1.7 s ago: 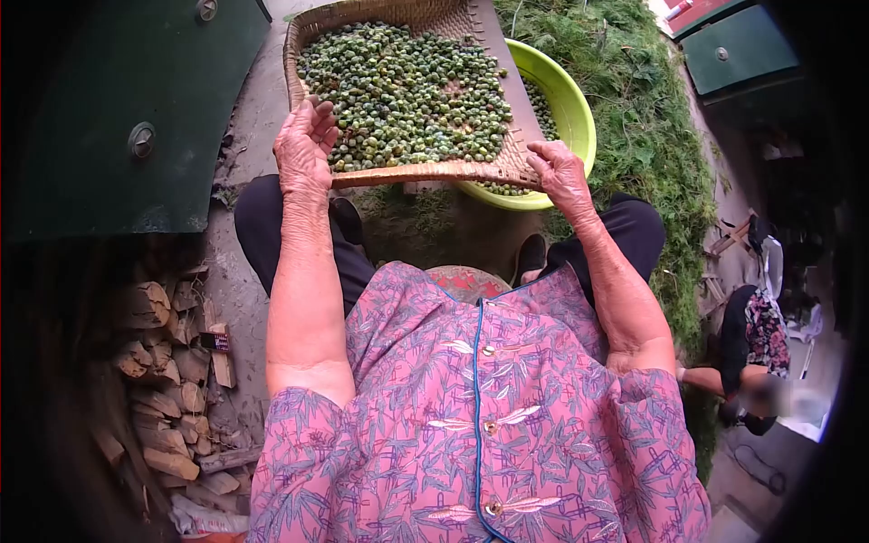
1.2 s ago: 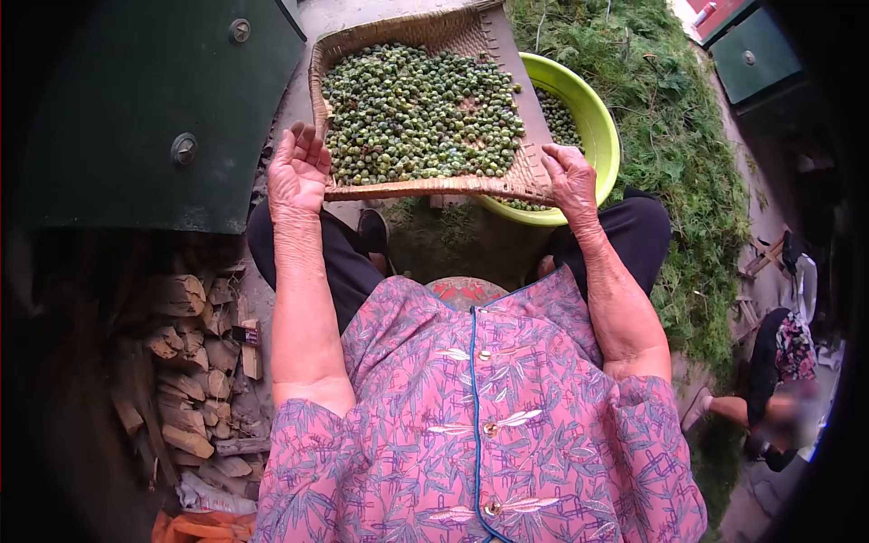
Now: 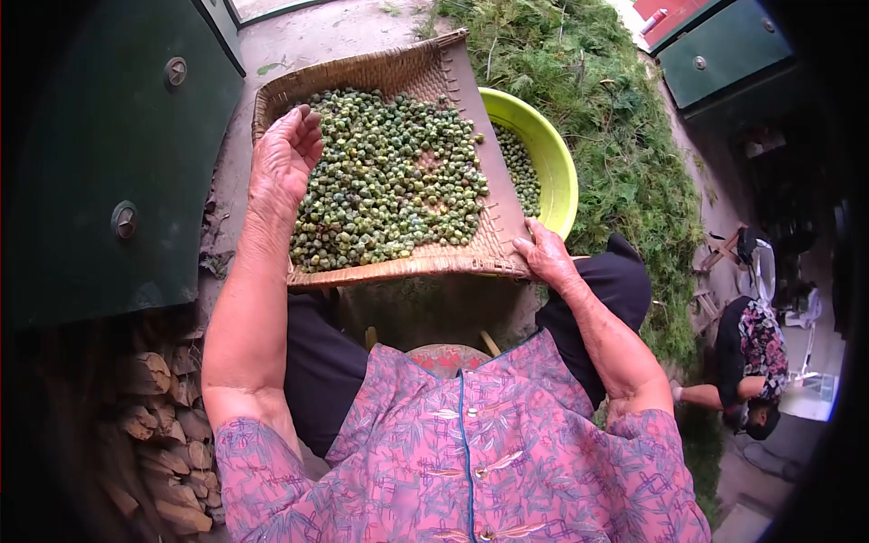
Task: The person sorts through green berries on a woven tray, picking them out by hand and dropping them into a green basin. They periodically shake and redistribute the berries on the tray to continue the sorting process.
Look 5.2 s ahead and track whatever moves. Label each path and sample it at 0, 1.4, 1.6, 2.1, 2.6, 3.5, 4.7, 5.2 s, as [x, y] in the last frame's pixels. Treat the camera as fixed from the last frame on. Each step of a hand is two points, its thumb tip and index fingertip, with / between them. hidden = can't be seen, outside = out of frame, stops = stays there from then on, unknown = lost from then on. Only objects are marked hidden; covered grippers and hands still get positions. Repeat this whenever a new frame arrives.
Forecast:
left hand: [294, 111]/[303, 109] [402, 154]/[407, 155] [388, 147]/[395, 149] [407, 189]/[409, 187] [473, 286]/[477, 272] [460, 334]/[457, 323] [462, 178]/[452, 151] [478, 195]/[469, 174]
right hand: [514, 245]/[526, 222] [457, 240]/[451, 234] [463, 222]/[455, 207] [532, 154]/[528, 143] [583, 159]/[578, 144] [550, 219]/[543, 206] [514, 180]/[508, 168] [507, 180]/[503, 168]

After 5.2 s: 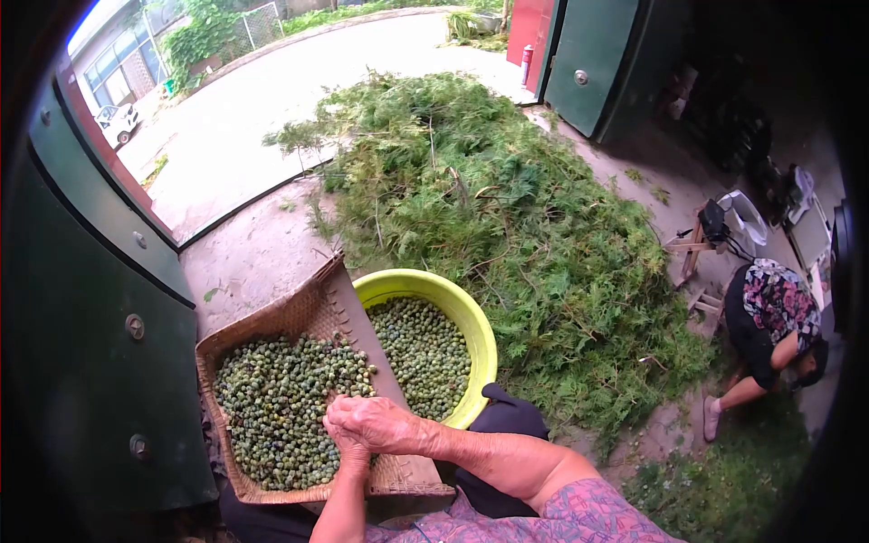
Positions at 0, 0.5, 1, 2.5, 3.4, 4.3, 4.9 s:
left hand: [368, 410]/[354, 395] [370, 413]/[353, 396] [325, 391]/[318, 377] [324, 372]/[318, 367] [379, 416]/[360, 388] [341, 400]/[328, 392] [304, 375]/[305, 377]
right hand: [341, 434]/[337, 423] [347, 431]/[338, 420] [344, 444]/[340, 435] [342, 452]/[342, 447] [349, 454]/[339, 448] [338, 431]/[335, 423] [342, 427]/[335, 418]

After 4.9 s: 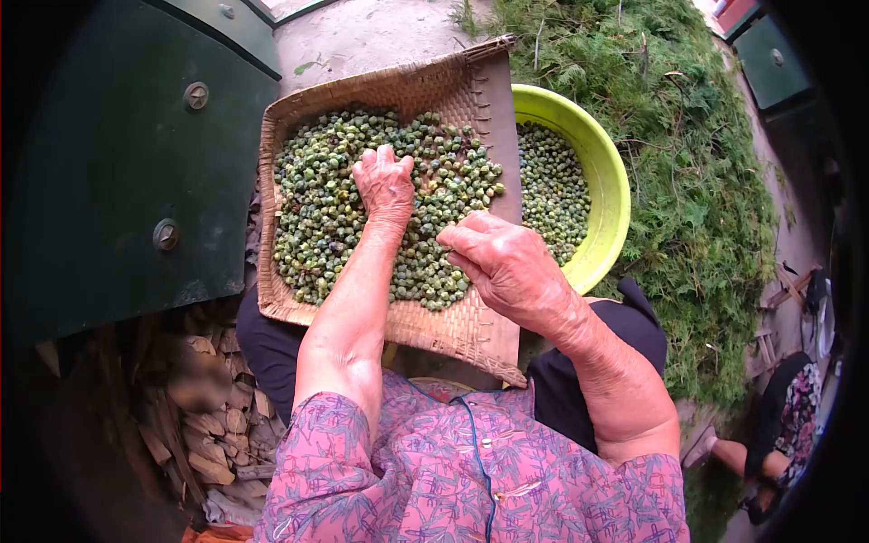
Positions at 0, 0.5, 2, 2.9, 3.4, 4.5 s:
left hand: [404, 168]/[405, 170] [406, 173]/[405, 177] [428, 381]/[430, 374] [442, 191]/[435, 155] [417, 160]/[423, 140] [436, 316]/[446, 283]
right hand: [456, 258]/[451, 241] [460, 256]/[468, 250] [528, 182]/[525, 166] [524, 177]/[522, 159] [521, 179]/[519, 161] [514, 180]/[512, 164]

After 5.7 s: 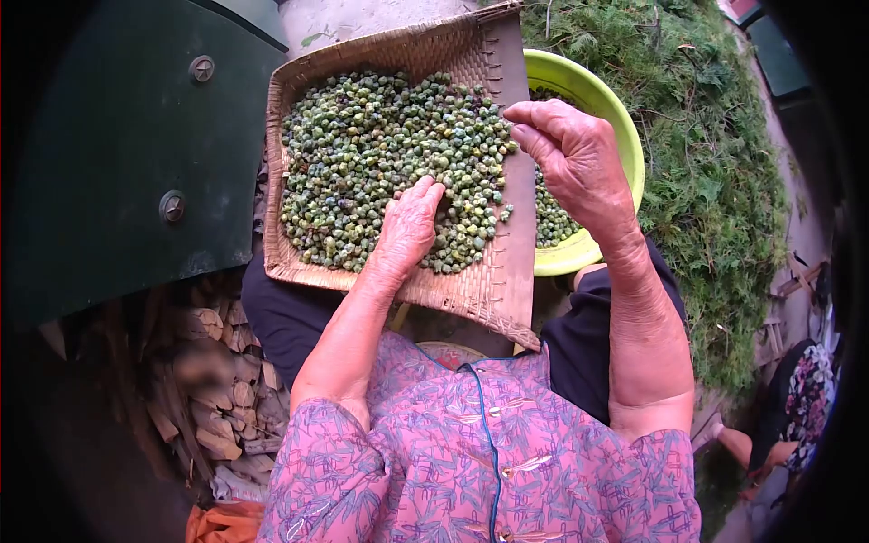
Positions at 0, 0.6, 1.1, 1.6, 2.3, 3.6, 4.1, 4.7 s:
left hand: [422, 214]/[440, 191] [396, 96]/[415, 81] [431, 128]/[425, 96] [444, 241]/[454, 211] [424, 223]/[424, 215] [404, 267]/[408, 264] [385, 318]/[389, 310] [388, 309]/[395, 302]
right hand: [515, 129]/[512, 113] [523, 126]/[521, 109] [522, 127]/[519, 110] [527, 128]/[524, 112] [515, 134]/[513, 117] [416, 264]/[413, 248] [438, 273]/[435, 257] [433, 274]/[430, 266]

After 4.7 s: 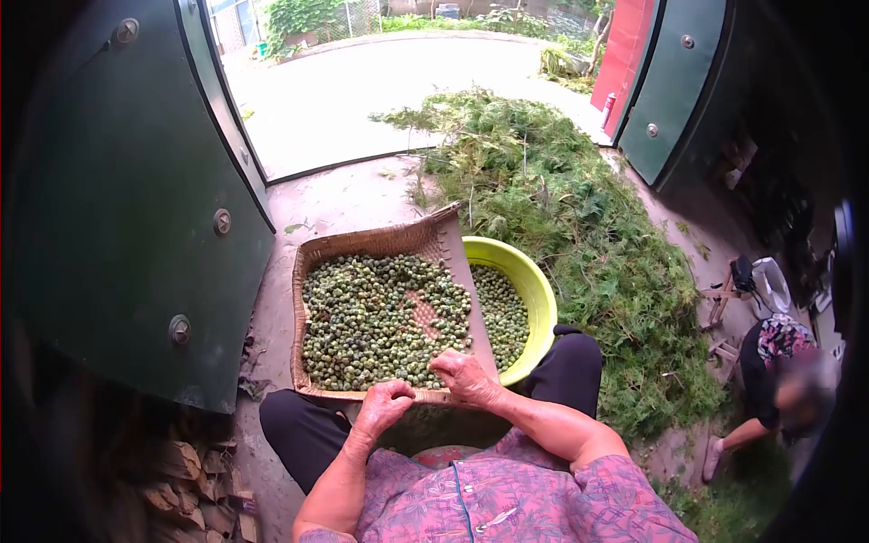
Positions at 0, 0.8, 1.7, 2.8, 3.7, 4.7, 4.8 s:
left hand: [408, 399]/[411, 396] [415, 436]/[420, 435] [378, 341]/[381, 334] [352, 308]/[351, 297] [349, 316]/[342, 313] [354, 310]/[348, 308] [355, 312]/[348, 309]
right hand: [436, 371]/[433, 366] [438, 384]/[434, 380] [427, 386]/[424, 380] [417, 332]/[429, 307] [407, 319]/[414, 297] stops

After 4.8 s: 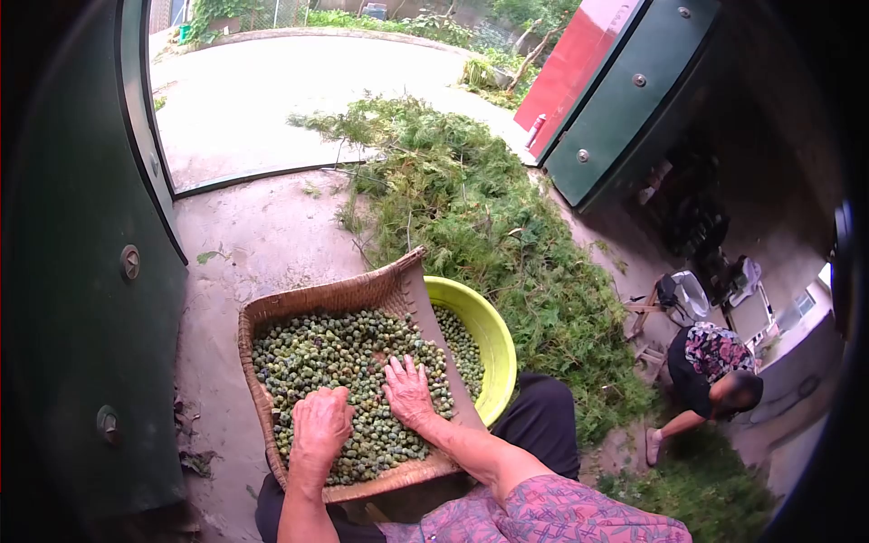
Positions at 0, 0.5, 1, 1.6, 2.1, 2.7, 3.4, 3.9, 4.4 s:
left hand: [351, 408]/[341, 404] [345, 412]/[335, 407] [320, 401]/[311, 387] [324, 406]/[315, 391] stops
right hand: [384, 388]/[389, 365] [388, 403]/[386, 385] [399, 448]/[390, 435] [390, 450]/[379, 438] [383, 426]/[369, 416] [410, 451]/[396, 441] [389, 436]/[373, 424] [370, 406]/[368, 399] [378, 404]/[379, 403]

